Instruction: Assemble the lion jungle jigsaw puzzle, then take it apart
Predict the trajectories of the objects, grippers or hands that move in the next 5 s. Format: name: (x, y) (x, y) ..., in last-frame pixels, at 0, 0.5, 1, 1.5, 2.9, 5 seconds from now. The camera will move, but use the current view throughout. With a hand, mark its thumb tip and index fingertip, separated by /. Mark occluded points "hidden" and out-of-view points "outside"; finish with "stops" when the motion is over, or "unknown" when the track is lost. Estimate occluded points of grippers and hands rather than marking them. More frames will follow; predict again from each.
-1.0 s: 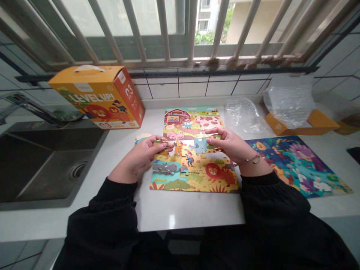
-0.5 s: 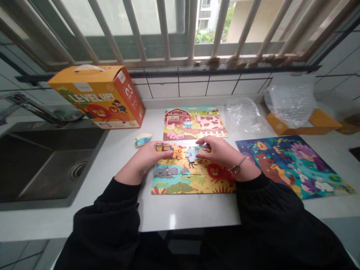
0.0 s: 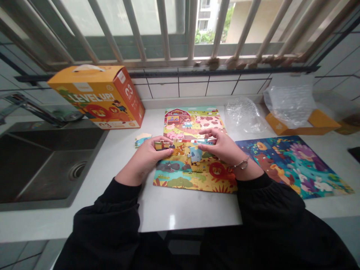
lion jungle jigsaw puzzle: (195, 167) (194, 164) (193, 159) (196, 160) (197, 161) (200, 175)
left hand: (176, 151)/(171, 145) (175, 147)/(170, 140) (176, 149)/(174, 139) (174, 145)/(171, 138) (179, 151)/(174, 144) (175, 142)/(169, 135)
right hand: (198, 146)/(199, 136) (197, 150)/(201, 144) (196, 141)/(201, 139) (199, 137)/(203, 140) (204, 130)/(204, 135) (186, 143)/(185, 140)

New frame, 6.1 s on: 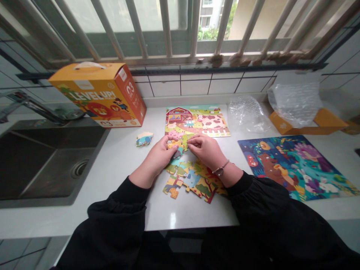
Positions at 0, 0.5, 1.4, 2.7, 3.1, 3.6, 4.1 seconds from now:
bunch of jungle puzzle pieces: (177, 144) (179, 149) (176, 146) (166, 140) (169, 142) (176, 148) (179, 145)
left hand: (182, 147)/(177, 142) (177, 146)/(180, 142) (180, 141)/(179, 138) (171, 140)/(168, 131) (172, 141)/(169, 131) (178, 137)/(181, 137) (186, 150)/(184, 139)
right hand: (189, 145)/(186, 146) (193, 141)/(186, 135) (179, 160)/(175, 147) (200, 194)/(187, 173) (194, 171)/(197, 164) (190, 144)/(202, 142) (190, 142)/(197, 140)

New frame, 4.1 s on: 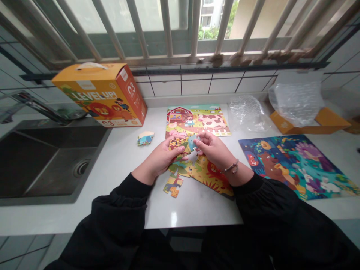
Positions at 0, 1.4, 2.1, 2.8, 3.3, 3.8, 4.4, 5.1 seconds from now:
bunch of jungle puzzle pieces: (179, 145) (183, 149) (182, 148) (186, 151) (186, 150) (199, 136) (188, 148) (187, 146)
left hand: (187, 149)/(184, 138) (189, 155)/(187, 146) (186, 150)/(186, 139) (191, 157)/(187, 152) (187, 156)/(180, 139) (173, 172)/(169, 156) (177, 161)/(170, 157) (173, 168)/(168, 152)
right hand: (191, 142)/(197, 140) (198, 135)/(199, 140) (188, 145)/(192, 141) (188, 157)/(185, 147) (186, 154)/(188, 152) (197, 138)/(203, 140) (187, 152)/(185, 150) (185, 153)/(189, 150)

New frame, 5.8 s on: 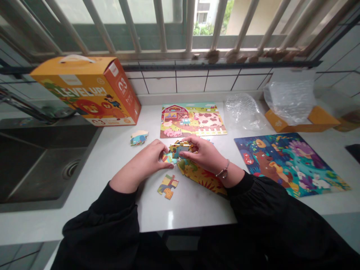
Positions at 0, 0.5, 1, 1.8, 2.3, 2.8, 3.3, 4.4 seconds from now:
bunch of jungle puzzle pieces: (182, 149) (182, 147) (187, 141) (182, 148) (188, 141) (197, 133) (190, 143) (188, 145)
left hand: (173, 167)/(164, 158) (174, 152)/(173, 147) (165, 197)/(171, 169) (173, 154)/(168, 149) (182, 158)/(177, 143) (182, 168)/(176, 158) (182, 151)/(177, 142) (181, 150)/(177, 143)
right hand: (179, 155)/(179, 145) (180, 152)/(182, 144) (185, 143)/(187, 135) (181, 149)/(180, 138) (186, 144)/(188, 138) (193, 132)/(195, 130) (188, 139)/(188, 135) (184, 145)/(188, 137)

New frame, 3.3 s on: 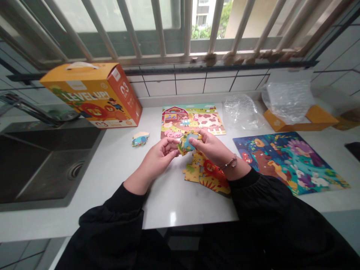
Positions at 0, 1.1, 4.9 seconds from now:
left hand: (182, 151)/(177, 143) (181, 150)/(177, 143) (144, 138)/(133, 136)

